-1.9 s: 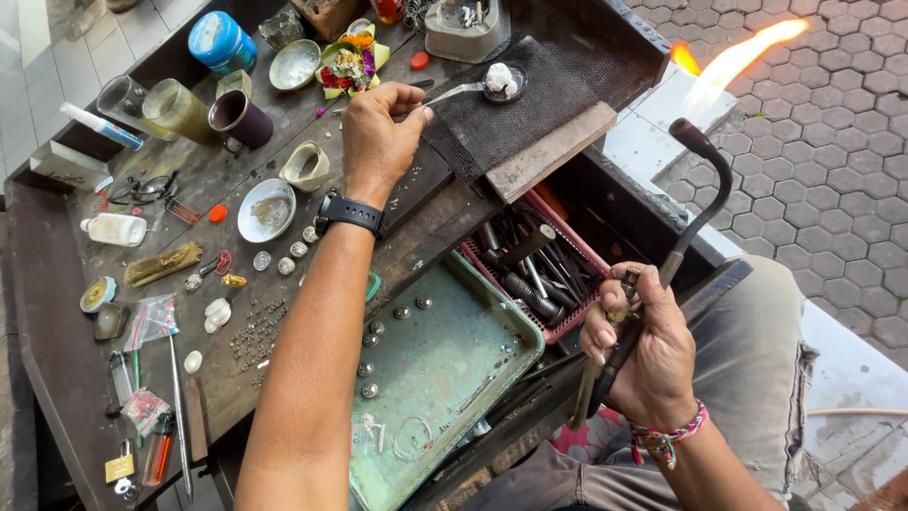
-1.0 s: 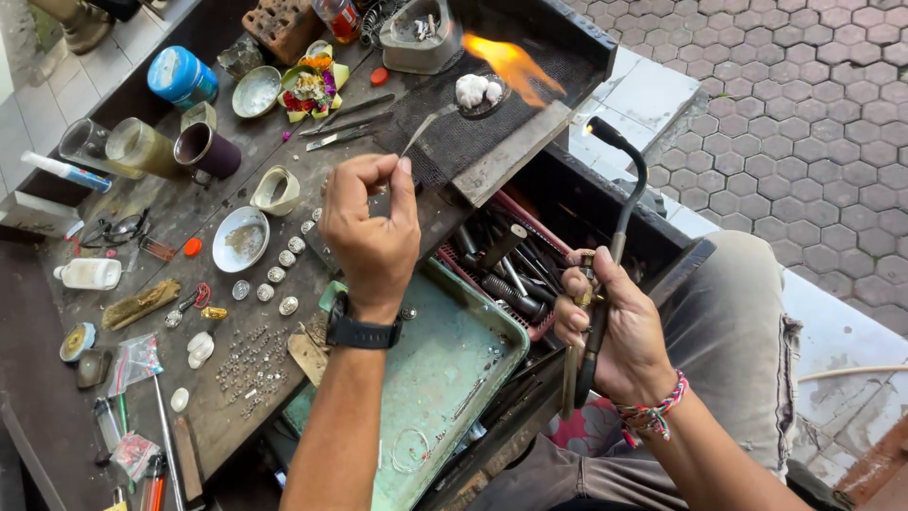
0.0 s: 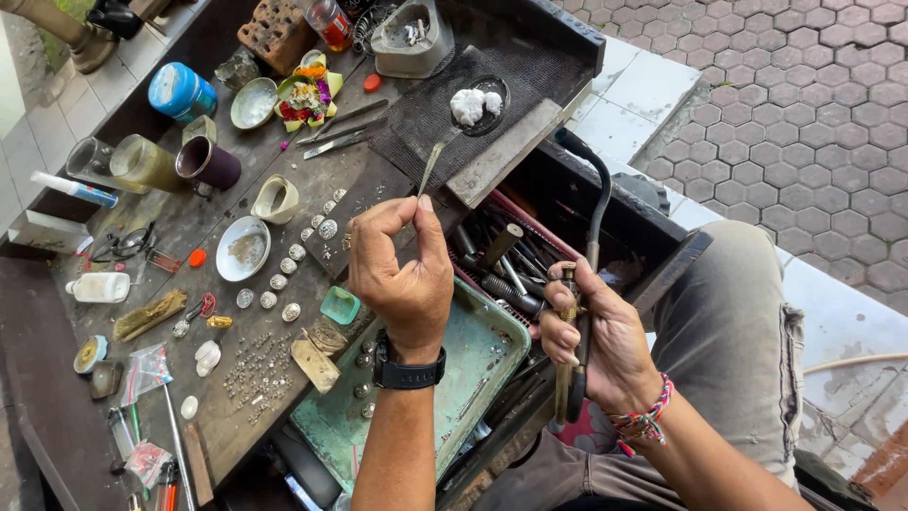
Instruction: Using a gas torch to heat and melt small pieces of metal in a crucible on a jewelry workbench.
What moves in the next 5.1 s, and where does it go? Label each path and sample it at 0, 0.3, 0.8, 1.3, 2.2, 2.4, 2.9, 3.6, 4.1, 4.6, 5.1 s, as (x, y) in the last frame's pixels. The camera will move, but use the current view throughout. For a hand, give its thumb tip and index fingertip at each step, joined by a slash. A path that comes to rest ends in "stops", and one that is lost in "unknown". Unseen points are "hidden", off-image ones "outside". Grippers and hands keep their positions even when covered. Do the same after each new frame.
metal spoon holding white lumps: (443, 142) (446, 140) (472, 147) (482, 147) (474, 158) (474, 158) (482, 159) (491, 170) (471, 175) (466, 166) (448, 159)
left hand: (417, 195)/(417, 208) (423, 193)/(424, 205) (447, 194)/(448, 206) (458, 194)/(458, 205) (462, 211)/(459, 218) (460, 212)/(459, 221) (466, 212)/(465, 221) (471, 224)/(471, 238) (459, 222)/(459, 241) (461, 220)/(456, 230) (449, 215)/(441, 223)

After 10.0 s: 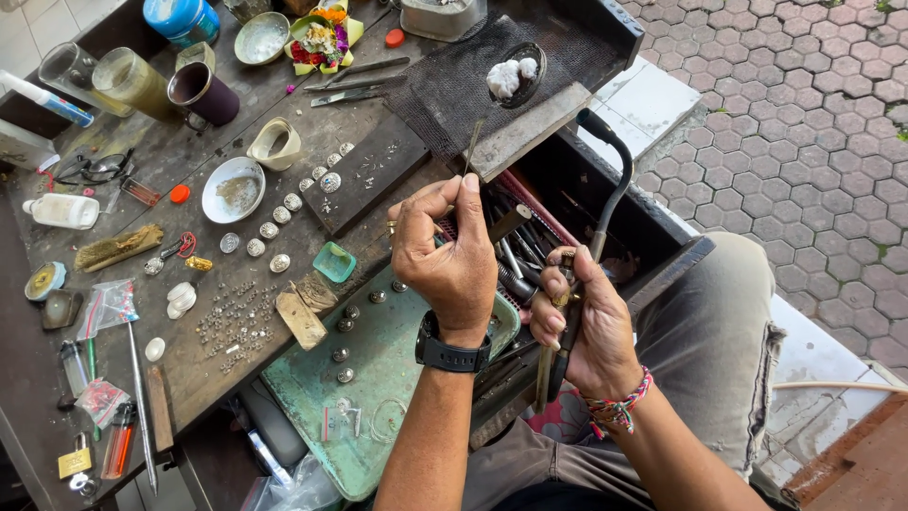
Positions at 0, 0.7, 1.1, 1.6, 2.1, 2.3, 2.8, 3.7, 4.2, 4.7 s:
gas torch with curved black neck: (597, 244) (598, 244) (657, 256) (662, 256) (646, 251) (669, 257) (691, 258) (701, 268) (713, 230) (739, 223)
metal spoon holding white lumps: (480, 121) (481, 123) (459, 124) (467, 120) (472, 121) (472, 121) (466, 121) (463, 123) (415, 117) (348, 51)
left hand: (466, 175)/(460, 185) (465, 176)/(459, 186) (447, 174)/(443, 187) (447, 179)/(444, 190) (449, 180)/(448, 190) (450, 180)/(449, 190) (444, 180)/(443, 190) (440, 182)/(439, 189) (399, 178)/(391, 189) (324, 94)/(321, 106)
right hand: (584, 253)/(552, 256) (585, 251)/(553, 255) (617, 262)/(593, 252) (617, 256)/(611, 258) (610, 252)/(602, 260) (620, 254)/(612, 256) (637, 257)/(630, 257) (651, 262)/(642, 259) (673, 235)/(654, 239) (703, 227)/(676, 228)

